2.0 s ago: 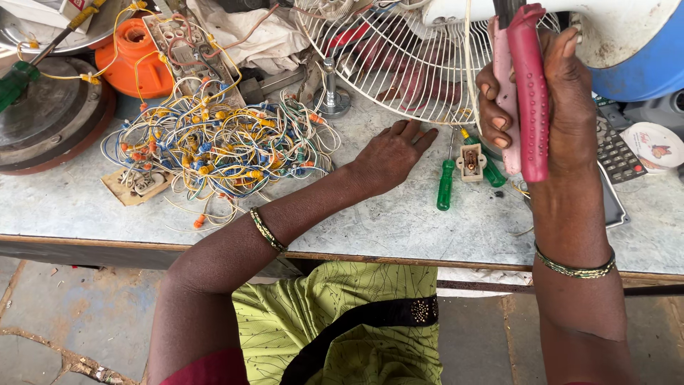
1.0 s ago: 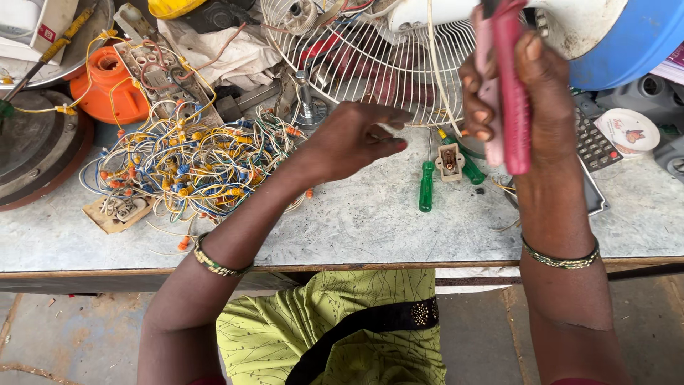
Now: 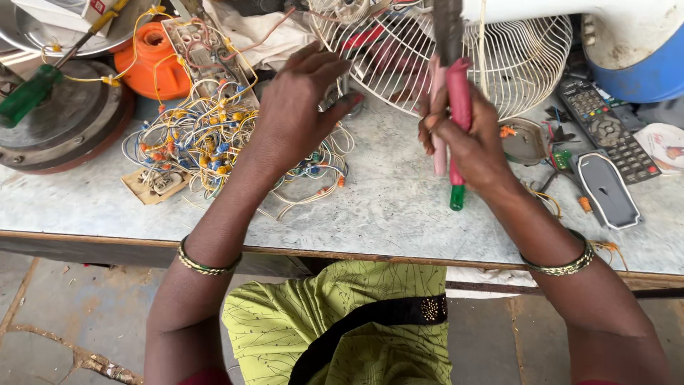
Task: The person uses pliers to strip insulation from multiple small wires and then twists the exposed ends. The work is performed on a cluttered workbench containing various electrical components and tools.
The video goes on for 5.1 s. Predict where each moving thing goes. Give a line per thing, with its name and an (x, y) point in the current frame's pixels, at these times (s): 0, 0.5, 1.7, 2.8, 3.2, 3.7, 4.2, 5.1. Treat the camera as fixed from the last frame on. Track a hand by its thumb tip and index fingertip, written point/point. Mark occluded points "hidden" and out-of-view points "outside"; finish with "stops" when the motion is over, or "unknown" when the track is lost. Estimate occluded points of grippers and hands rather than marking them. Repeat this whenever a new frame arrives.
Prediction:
pliers with red and pink handles: (449, 80) (408, 76) (381, 105) (375, 115) (375, 116) (372, 119) (366, 121) (398, 119)
short yellow wire piece: (610, 251) (610, 251) (610, 251) (606, 224) (604, 213) (594, 212) (586, 207) (300, 95)
left hand: (359, 103)/(348, 72) (621, 209)/(620, 213) (649, 142)/(648, 149) (630, 245)/(639, 250) (636, 139)/(638, 141) (558, 164)/(566, 163) (559, 172)/(560, 173) (314, 75)/(318, 61)
right hand: (427, 117)/(432, 111) (413, 136)/(426, 90) (382, 160)/(399, 98) (399, 163)/(391, 108) (381, 164)/(390, 106) (381, 173)/(386, 109) (374, 179)/(382, 116) (431, 106)/(387, 127)

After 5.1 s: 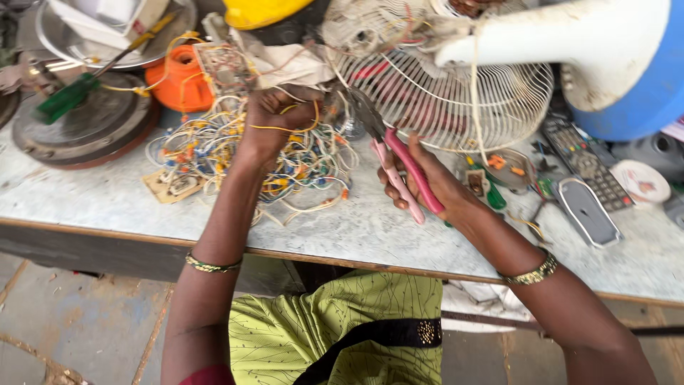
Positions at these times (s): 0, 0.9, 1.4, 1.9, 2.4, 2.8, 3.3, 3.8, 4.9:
pliers with red and pink handles: (389, 148) (373, 150) (377, 154) (383, 145) (409, 125) (390, 139) (398, 138) (383, 147) (385, 141)
short yellow wire piece: (303, 124) (306, 111) (306, 116) (315, 137) (390, 144) (379, 156) (333, 122) (313, 101) (319, 112)
small orange cap: hidden (331, 88) (327, 92) (350, 111) (347, 114) (345, 116) (342, 119) (320, 96) hidden
left hand: (317, 108)/(320, 97) (320, 95)/(319, 98) (319, 100)/(318, 97) (341, 118)/(339, 109) (312, 128)/(325, 95) (390, 172)/(385, 152) (330, 131)/(335, 119) (312, 109)/(304, 121) (324, 122)/(321, 110)
right hand: (416, 136)/(380, 155) (399, 151)/(383, 176) (401, 162)/(382, 173) (415, 137)/(383, 161) (412, 139)/(402, 135) (394, 154)/(389, 160) (417, 137)/(400, 158) (401, 163)/(395, 165) (436, 135)/(400, 174)

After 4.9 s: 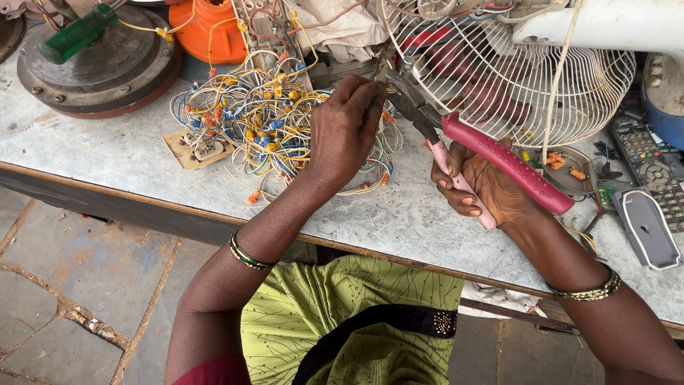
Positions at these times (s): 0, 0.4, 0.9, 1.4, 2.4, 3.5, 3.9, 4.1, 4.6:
pliers with red and pink handles: (447, 134) (449, 129) (449, 129) (451, 128) (449, 139) (434, 155) (434, 152) (432, 154) (436, 141)
short yellow wire piece: (383, 90) (397, 95) (402, 101) (402, 107) (396, 129) (392, 123) (378, 115) (382, 116) (389, 112)
left hand: (381, 101)/(381, 86) (399, 115)/(399, 101) (394, 119)/(399, 100) (396, 118)/(396, 106) (401, 121)/(404, 120) (397, 116)/(396, 112) stops
right hand: (513, 137)/(456, 174) (503, 144)/(458, 172) (516, 137)/(461, 175) (534, 125)/(464, 176) (517, 126)/(470, 176) (430, 203)/(431, 159) (444, 180)/(424, 166) (456, 156)/(426, 162) (453, 170)/(437, 161)

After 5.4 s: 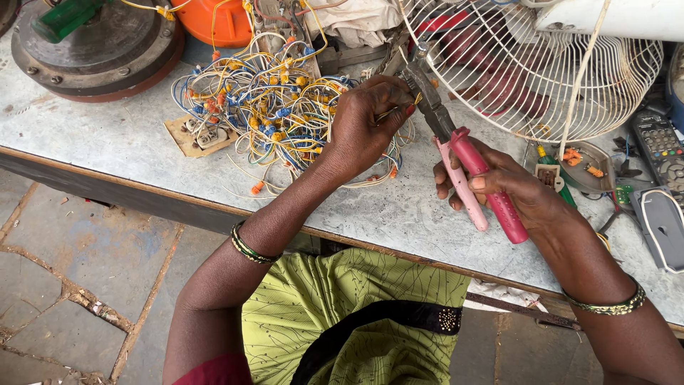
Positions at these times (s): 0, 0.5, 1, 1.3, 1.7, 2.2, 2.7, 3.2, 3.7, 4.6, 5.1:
pliers with red and pink handles: (452, 140) (446, 147) (457, 161) (461, 162) (465, 166) (490, 162) (471, 158) (469, 162) (467, 164) (474, 175) (502, 161)
short yellow wire piece: (413, 101) (409, 105) (423, 116) (418, 117) (415, 116) (464, 100) (435, 106) (427, 109) (442, 111) (421, 100) (411, 65)
left hand: (411, 111)/(407, 104) (409, 112)/(407, 106) (417, 127)/(418, 120) (416, 128)/(417, 120) (414, 128)/(415, 119) (463, 177)/(442, 147) (498, 163)/(476, 165) (496, 159)/(472, 177) (433, 112)/(424, 103) (426, 115)/(421, 110) (416, 77)/(407, 82)
right hand: (470, 183)/(442, 149) (445, 186)/(447, 132) (451, 204)/(446, 178) (456, 201)/(446, 180) (469, 196)/(443, 179) (487, 194)/(450, 170) (455, 193)/(447, 192) (458, 190)/(450, 190) (470, 181)/(440, 172) (485, 197)/(459, 186) (506, 175)/(473, 183)

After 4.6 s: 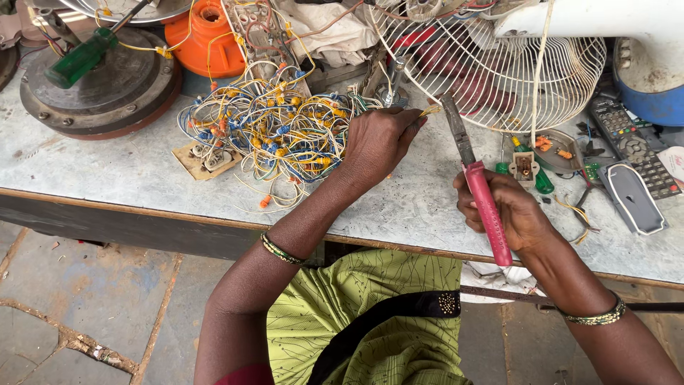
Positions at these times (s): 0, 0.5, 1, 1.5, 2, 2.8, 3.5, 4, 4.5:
pliers with red and pink handles: (473, 173) (497, 158) (413, 226) (402, 233) (411, 212) (416, 213) (420, 157) (442, 143) (435, 156)
short yellow wire piece: (427, 111) (415, 81) (550, 154) (672, 220) stops
left hand: (424, 124)/(418, 120) (413, 92)/(404, 97) outside (682, 149)/(683, 137) (479, 146)/(487, 146) (535, 105)/(548, 84) (411, 140)/(433, 138) (438, 154)/(442, 124) (433, 157)/(433, 146)
right hand: (486, 191)/(460, 185) (503, 170)/(472, 181) (452, 199)/(450, 199) (438, 208)/(440, 206) (433, 218)/(428, 200) (443, 216)/(432, 203) (435, 147)/(419, 135) (436, 157)/(415, 184) (431, 167)/(407, 179)

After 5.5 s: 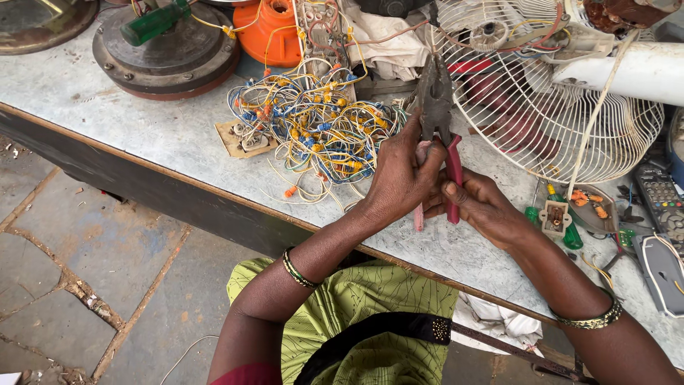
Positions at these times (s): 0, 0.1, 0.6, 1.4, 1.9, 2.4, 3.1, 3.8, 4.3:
pliers with red and pink handles: (437, 144) (439, 143) (446, 150) (444, 150) (444, 150) (453, 152) (489, 160) (488, 160) (473, 141)
left hand: (437, 146)/(431, 109) (441, 147)/(432, 108) (454, 162)/(461, 124) (445, 157)/(465, 124) (450, 164)/(465, 125) (463, 160)/(464, 119) (470, 176)/(469, 124) (473, 174)/(473, 143) (461, 151)/(458, 130)
right hand: (448, 186)/(426, 184) (449, 185)/(425, 184) (458, 184)/(430, 177) (457, 186)/(430, 173) (456, 186)/(428, 180) (464, 183)/(435, 180) (486, 174)/(454, 220) (479, 175)/(456, 217) (494, 150)/(451, 151)

